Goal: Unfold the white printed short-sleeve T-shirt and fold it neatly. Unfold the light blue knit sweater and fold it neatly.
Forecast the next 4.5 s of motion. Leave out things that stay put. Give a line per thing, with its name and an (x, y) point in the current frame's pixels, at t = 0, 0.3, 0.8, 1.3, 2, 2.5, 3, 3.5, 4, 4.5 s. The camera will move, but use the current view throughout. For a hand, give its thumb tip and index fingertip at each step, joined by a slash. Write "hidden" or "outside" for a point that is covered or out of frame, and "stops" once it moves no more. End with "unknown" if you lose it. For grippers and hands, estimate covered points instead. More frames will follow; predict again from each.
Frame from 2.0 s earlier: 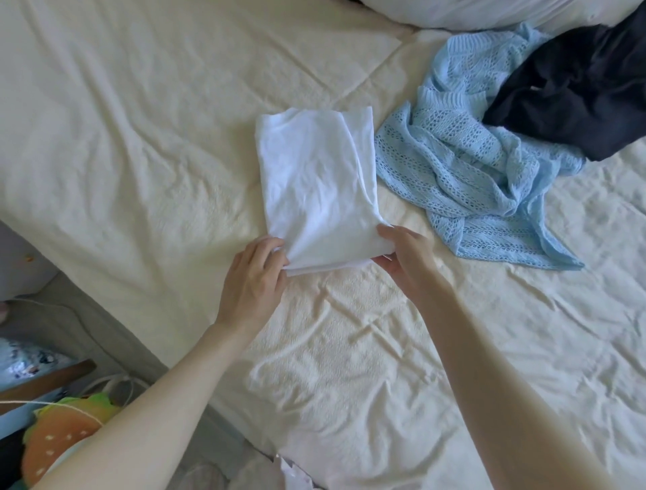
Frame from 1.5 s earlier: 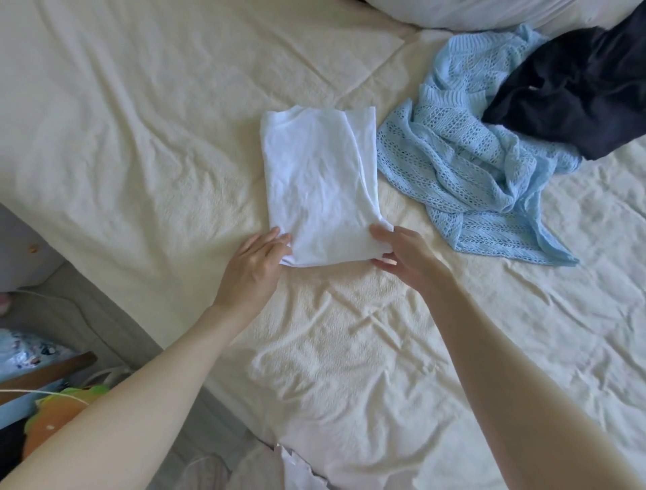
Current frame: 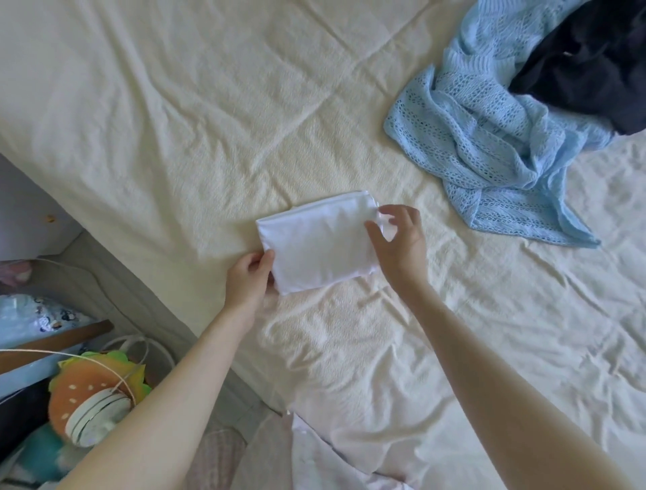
white T-shirt: (321, 242) (319, 246) (288, 385) outside outside outside outside outside outside outside
left hand: (270, 251)/(274, 257) (272, 251)/(274, 255) (241, 332)/(241, 335) outside outside outside outside outside outside outside
right hand: (369, 221)/(381, 207) (366, 226)/(366, 227) (346, 343)/(349, 335) outside outside outside outside outside outside outside

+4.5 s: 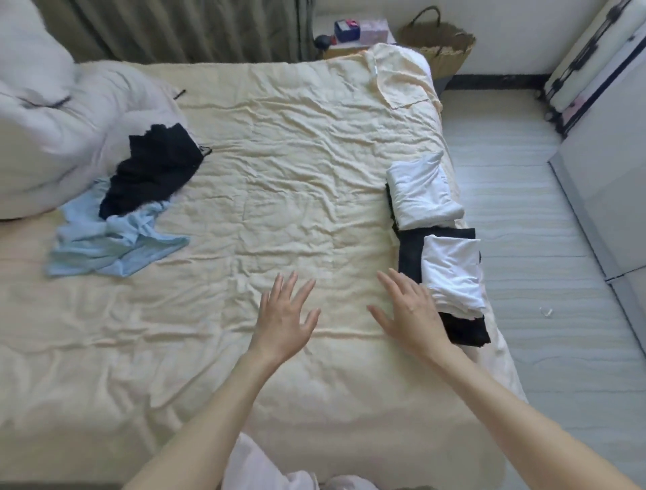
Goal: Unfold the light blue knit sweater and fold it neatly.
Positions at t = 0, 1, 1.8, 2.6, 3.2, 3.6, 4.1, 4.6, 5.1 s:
light blue knit sweater: (109, 242) (109, 242) (124, 233) (85, 281) (136, 321) (149, 317) (42, 294) outside outside
left hand: (316, 305)/(309, 274) outside (55, 361)/(56, 342) (45, 383)/(47, 380) (64, 444)/(75, 427) (87, 418)/(95, 398) outside outside unknown
right hand: (369, 301)/(379, 267) (24, 368)/(42, 330) (105, 259)/(106, 247) (62, 390)/(56, 397) (127, 370)/(141, 361) (142, 322)/(152, 323) outside unknown

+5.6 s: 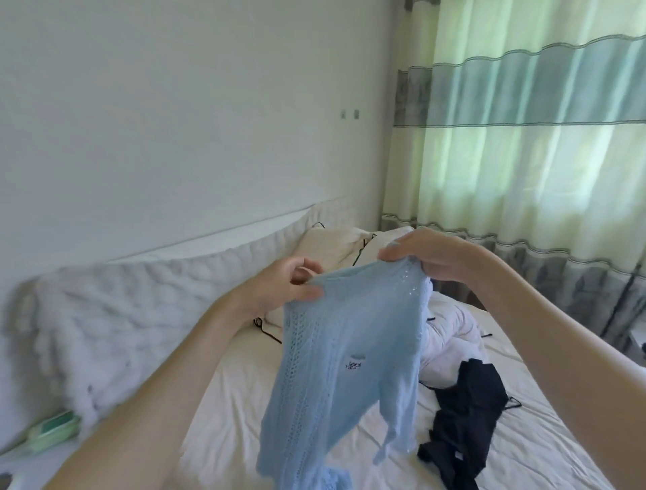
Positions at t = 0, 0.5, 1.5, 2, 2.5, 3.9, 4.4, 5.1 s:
light blue knit sweater: (343, 364) (345, 347) (375, 362) (379, 377) (371, 384) outside outside outside
left hand: (324, 290)/(326, 275) (334, 248)/(332, 251) (286, 291)/(270, 299) (273, 261)/(275, 273) (262, 275)/(265, 283) outside (248, 379)/(242, 374) (302, 410)/(301, 398)
right hand: (377, 256)/(379, 260) (378, 203)/(373, 207) (449, 241)/(448, 247) (464, 249)/(458, 252) (453, 274)/(439, 280) outside (530, 403)/(525, 392) (405, 403)/(411, 397)

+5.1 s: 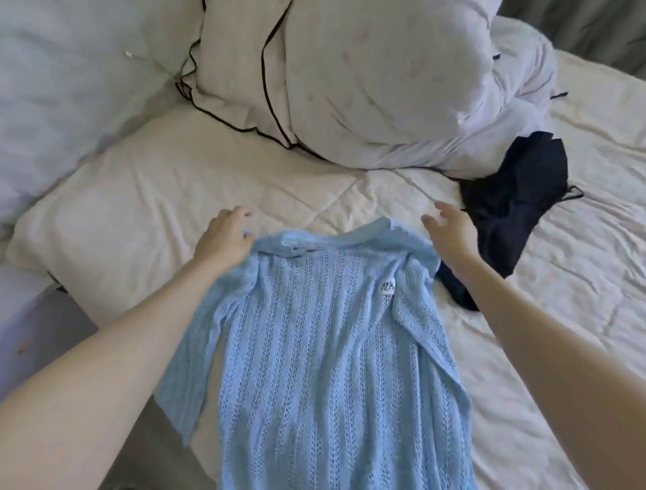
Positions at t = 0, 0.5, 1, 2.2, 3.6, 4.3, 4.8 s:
light blue knit sweater: (328, 369) (322, 348) (311, 351) (314, 351) (278, 331) (289, 313) (286, 303)
left hand: (247, 231)/(246, 212) (240, 390)/(227, 392) (217, 414)/(213, 410) (190, 403)/(187, 394) (128, 251)/(126, 238) (176, 244)/(164, 226) (114, 270)/(107, 274)
right hand: (425, 214)/(434, 203) (400, 421)/(418, 427) (430, 442)/(421, 461) (389, 412)/(405, 385) (268, 223)/(291, 206) (265, 213)/(278, 197) (221, 271)/(234, 252)

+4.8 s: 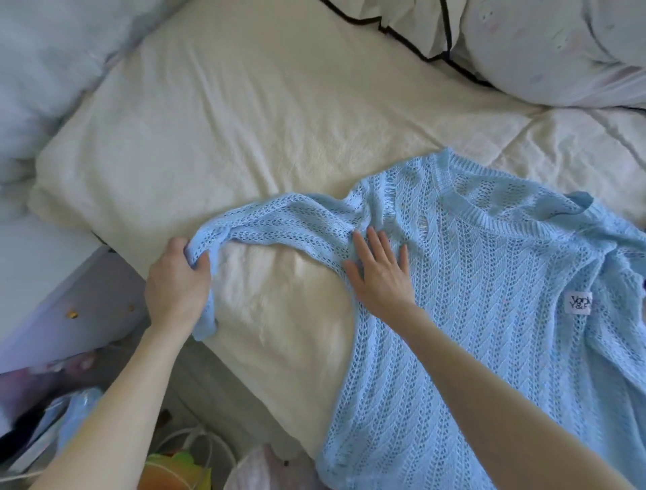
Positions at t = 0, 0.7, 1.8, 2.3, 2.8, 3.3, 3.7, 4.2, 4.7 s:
light blue knit sweater: (474, 328) (497, 351) (503, 350) (489, 345) (483, 344) (498, 362) (478, 339) (472, 333) (490, 349)
left hand: (199, 250)/(190, 255) (464, 406)/(448, 350) (486, 407)/(492, 389) (498, 466)/(541, 431) (503, 485)/(509, 453) (357, 297)/(341, 281) (361, 280)/(352, 289) (360, 302)/(348, 304) (411, 334)/(408, 304)
right hand: (347, 257)/(357, 226) (548, 429)/(530, 425) (595, 454)/(582, 469) outside outside (450, 254)/(451, 242) (385, 191)/(386, 199) (395, 226)/(392, 206) (499, 344)/(499, 318)

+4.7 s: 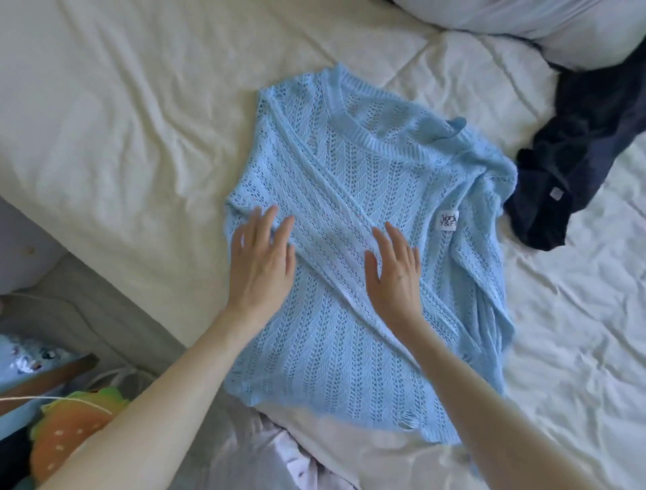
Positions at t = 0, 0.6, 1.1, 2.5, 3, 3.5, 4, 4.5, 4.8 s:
light blue knit sweater: (363, 258) (370, 259) (410, 282) (415, 279) (383, 264) (380, 264) (380, 261) (394, 253) (393, 248)
left hand: (288, 243)/(287, 216) (377, 308)/(379, 281) (417, 275)/(414, 278) (390, 324)/(409, 319) (333, 309)/(336, 285) (457, 249)/(459, 228) (504, 200)/(495, 168) (463, 142)/(478, 133) (497, 160)/(490, 146)
right hand: (369, 252)/(374, 230) (564, 329)/(556, 326) (461, 355)/(453, 335) (511, 347)/(515, 332) (502, 373)/(501, 365) (491, 261)/(477, 279) (486, 242)/(479, 248) (494, 246)/(494, 248) (484, 240)/(485, 241)

